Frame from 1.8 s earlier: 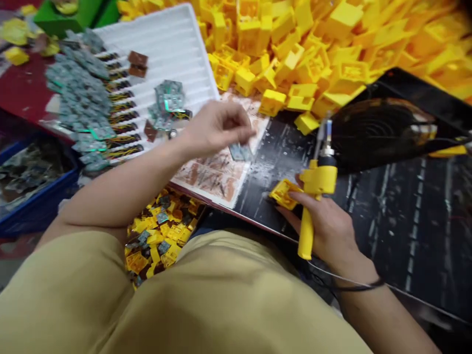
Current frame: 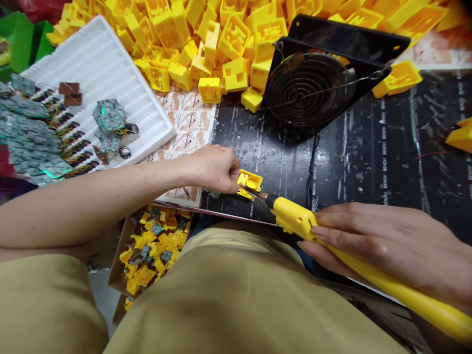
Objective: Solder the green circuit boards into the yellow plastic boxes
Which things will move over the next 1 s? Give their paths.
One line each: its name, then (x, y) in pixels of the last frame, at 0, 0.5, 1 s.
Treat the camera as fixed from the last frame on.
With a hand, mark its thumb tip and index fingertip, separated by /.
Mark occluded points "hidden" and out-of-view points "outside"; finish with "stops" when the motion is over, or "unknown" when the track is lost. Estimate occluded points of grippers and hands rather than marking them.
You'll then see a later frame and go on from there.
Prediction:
yellow soldering gun: (311, 229) (319, 230) (330, 236)
right hand: (310, 237)/(318, 241) (319, 242)/(327, 243) (325, 242)/(328, 242)

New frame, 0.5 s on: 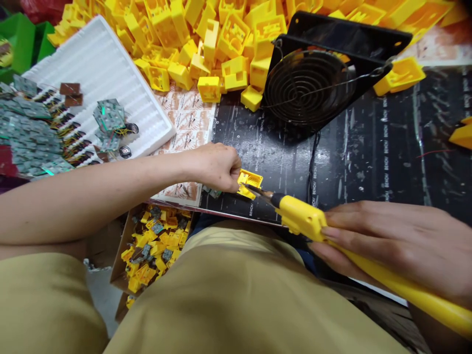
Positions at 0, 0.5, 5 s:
yellow soldering gun: (319, 229) (330, 235) hidden
left hand: (229, 184)/(225, 185) (227, 183)/(225, 186) (238, 96)/(255, 87)

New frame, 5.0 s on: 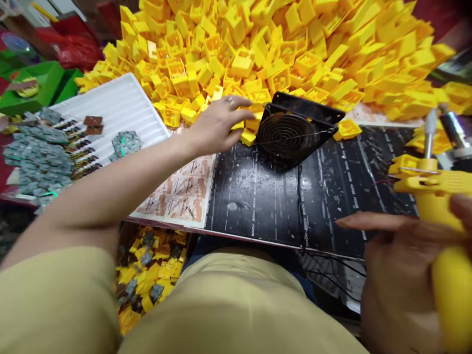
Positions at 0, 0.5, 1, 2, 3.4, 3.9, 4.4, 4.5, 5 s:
yellow soldering gun: hidden (452, 119) (382, 84) outside hidden outside outside outside (403, 73)
black square fan: (294, 131) (294, 131) (314, 116) (387, 151) outside outside (433, 185) (422, 180) (314, 123)
left hand: (243, 137)/(254, 132) (259, 134)/(255, 125) (246, 120)/(240, 124) (310, 96)/(300, 107) (436, 122)/(431, 117) (350, 123)/(344, 119) (272, 140)/(267, 135) (266, 146)/(262, 141) (273, 177)/(273, 180)

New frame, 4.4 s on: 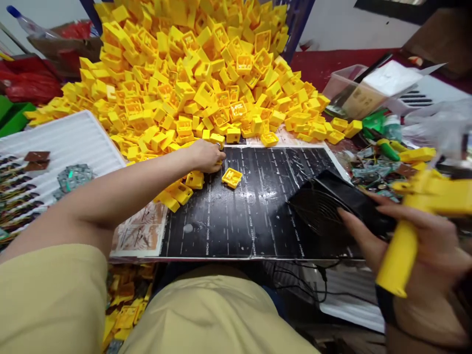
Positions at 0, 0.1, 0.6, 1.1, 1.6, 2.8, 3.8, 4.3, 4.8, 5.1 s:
yellow soldering gun: (384, 182) (374, 176) (280, 124) (272, 143) (264, 202) (228, 218) (220, 220) (211, 217) (200, 214) (178, 213)
black square fan: (316, 194) (309, 191) (243, 153) (230, 159) stops
yellow plastic box: (232, 178) (232, 178) (232, 178) (232, 178) (236, 205) (215, 237) (221, 232) (216, 233) (210, 234) (219, 230)
yellow plastic box: hidden hidden hidden (197, 177) (202, 196) (193, 240) (198, 233) (193, 237) (199, 232) (203, 231)
yellow plastic box: hidden hidden hidden hidden hidden (168, 203) (176, 226) (174, 236) (174, 236) (179, 232)
brown-backed circuit board with wires: hidden hidden (58, 215) (58, 215) (58, 215) (58, 215) (58, 215) (55, 220) (81, 212) (101, 205)
left hand: (221, 165)/(219, 161) (216, 171)/(215, 167) (223, 198)/(226, 200) (212, 225)/(217, 222) (197, 199)/(213, 186) (171, 217)/(186, 204) (179, 238)/(180, 217) (49, 223)/(26, 203) (48, 151)/(63, 156) (127, 177)/(134, 177)

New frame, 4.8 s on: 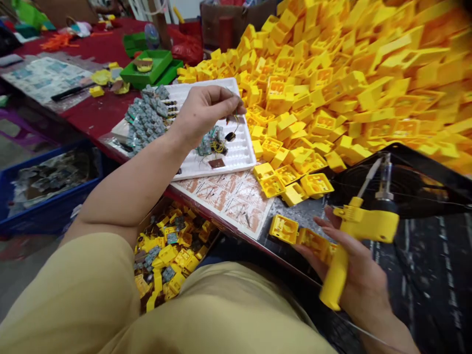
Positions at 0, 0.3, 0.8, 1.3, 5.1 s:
yellow soldering gun: (354, 232) (313, 213) (342, 246) (384, 294) (369, 296)
yellow plastic box: (332, 254) (351, 258) stops
brown-backed circuit board with wires: (217, 163) (228, 164) (244, 165) stops
left hand: (239, 99)/(241, 108) (284, 152)/(286, 154) (279, 215)/(275, 218) (283, 214)/(276, 215) (285, 220)/(272, 219)
right hand: (300, 242)/(321, 223) (282, 229)/(285, 216) unknown

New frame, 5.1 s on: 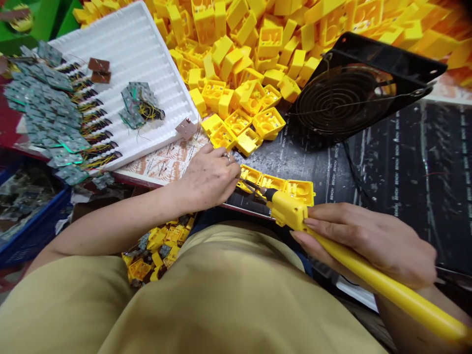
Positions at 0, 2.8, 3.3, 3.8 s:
yellow soldering gun: (304, 222) (312, 178) (322, 199) (335, 225)
yellow plastic box: (299, 193) (276, 190) stops
yellow plastic box: (249, 179) (230, 171) hidden hidden
left hand: (237, 176)/(227, 179) (220, 184)/(230, 180) (242, 164)/(235, 164) (243, 170)/(238, 177)
right hand: (300, 234)/(308, 233) (272, 203)/(281, 186) unknown

